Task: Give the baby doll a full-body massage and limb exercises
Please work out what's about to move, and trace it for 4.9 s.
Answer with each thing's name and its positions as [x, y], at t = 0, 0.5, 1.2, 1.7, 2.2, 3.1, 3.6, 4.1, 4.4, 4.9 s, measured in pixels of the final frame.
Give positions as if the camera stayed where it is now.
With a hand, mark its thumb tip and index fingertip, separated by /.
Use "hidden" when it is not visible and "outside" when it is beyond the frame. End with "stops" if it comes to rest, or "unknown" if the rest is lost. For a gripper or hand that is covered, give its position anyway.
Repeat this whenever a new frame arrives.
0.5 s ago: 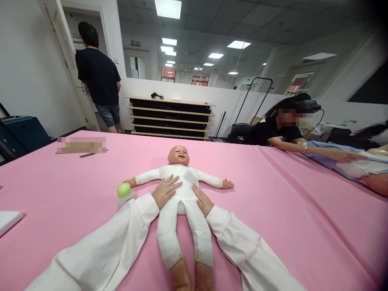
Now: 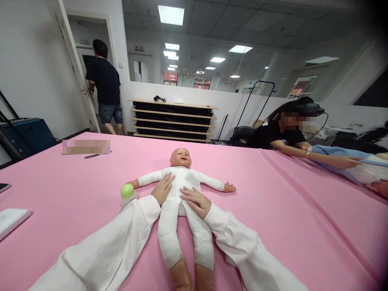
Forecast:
left hand: [172, 184]/[175, 177] [172, 185]/[175, 177] [174, 190]/[181, 187] [188, 186]/[194, 180] [171, 178]/[170, 171] [176, 184]/[180, 177] [190, 178]/[193, 175] [161, 176]/[160, 169] [160, 174]/[160, 164] [166, 177]/[167, 170]
right hand: [186, 202]/[179, 197] [187, 181]/[181, 175] [191, 195]/[189, 189] unknown

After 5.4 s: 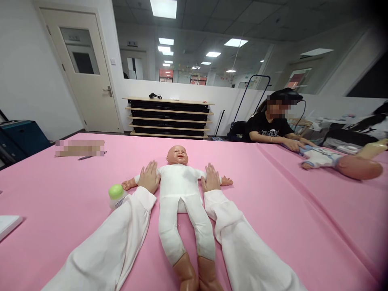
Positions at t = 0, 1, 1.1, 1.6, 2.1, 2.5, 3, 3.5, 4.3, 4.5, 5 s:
left hand: [159, 173]/[157, 163] [148, 173]/[145, 175] [148, 172]/[146, 174] [148, 172]/[146, 174] [149, 172]/[146, 174] [149, 172]/[146, 173] [149, 173]/[147, 171] [179, 208]/[184, 193] [167, 215]/[176, 203] [177, 210]/[180, 193] [182, 286]/[197, 271]
right hand: [203, 176]/[205, 166] [209, 176]/[210, 169] [199, 185]/[199, 171] [196, 257]/[184, 248] [184, 207]/[179, 189] [194, 259]/[182, 244] [182, 214]/[173, 206] [187, 214]/[179, 212] [189, 211]/[181, 213] stops

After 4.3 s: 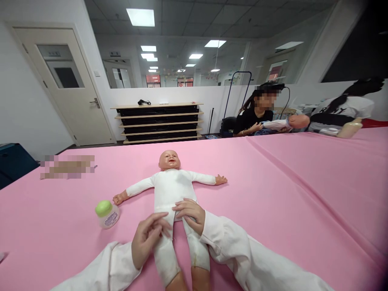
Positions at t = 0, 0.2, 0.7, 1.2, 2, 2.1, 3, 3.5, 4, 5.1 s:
left hand: [160, 225]/[169, 211] [172, 218]/[174, 199] outside/[196, 281] [172, 226]/[174, 205] [179, 282]/[192, 271] [179, 281]/[193, 271] [179, 281]/[193, 272] [178, 281]/[191, 274] [165, 191]/[167, 178] [167, 189]/[170, 180]
right hand: [184, 216]/[177, 220] [184, 216]/[176, 219] [184, 216]/[178, 221] [184, 216]/[176, 219] [190, 256]/[186, 257] [193, 268]/[186, 265] [189, 248]/[178, 229] outside/[193, 282] [187, 198]/[179, 188] [187, 184]/[183, 183]

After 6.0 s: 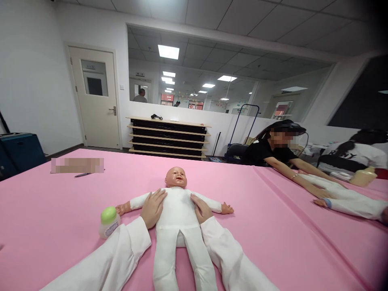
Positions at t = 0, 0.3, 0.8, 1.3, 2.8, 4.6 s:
left hand: [161, 203]/[167, 194] [151, 199]/[152, 192] [142, 204]/[133, 197] [138, 212]/[139, 200] [158, 182]/[157, 173] [155, 204]/[154, 198]
right hand: [194, 200]/[194, 194] [201, 195]/[201, 190] [220, 198]/[219, 194] [223, 211]/[222, 201] [193, 183]/[194, 176] [201, 202]/[200, 200]

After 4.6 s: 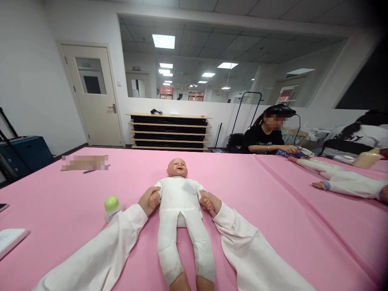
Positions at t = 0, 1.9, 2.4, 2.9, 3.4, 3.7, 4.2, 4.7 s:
left hand: [159, 193]/[158, 188] [153, 209]/[161, 197] [161, 177]/[153, 167] [162, 174]/[162, 166] [161, 178]/[156, 167] [159, 194]/[161, 184] [161, 188]/[156, 175] [164, 173]/[163, 164]

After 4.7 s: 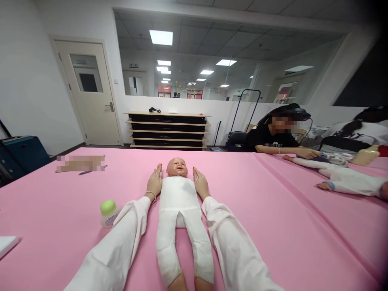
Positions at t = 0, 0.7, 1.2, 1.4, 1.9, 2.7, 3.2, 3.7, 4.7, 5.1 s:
left hand: [163, 174]/[162, 164] [160, 186]/[157, 174] [156, 209]/[164, 198] [159, 195]/[159, 180] [162, 173]/[162, 163] [161, 178]/[156, 166] [161, 200]/[165, 194] [160, 199]/[162, 187] [161, 173]/[158, 166] [162, 177]/[156, 167]
right hand: [195, 173]/[193, 168] [195, 189]/[200, 177] [199, 196]/[196, 196] [197, 191]/[199, 182] [196, 172]/[194, 164] [196, 178]/[202, 167] [201, 204]/[199, 199] unknown

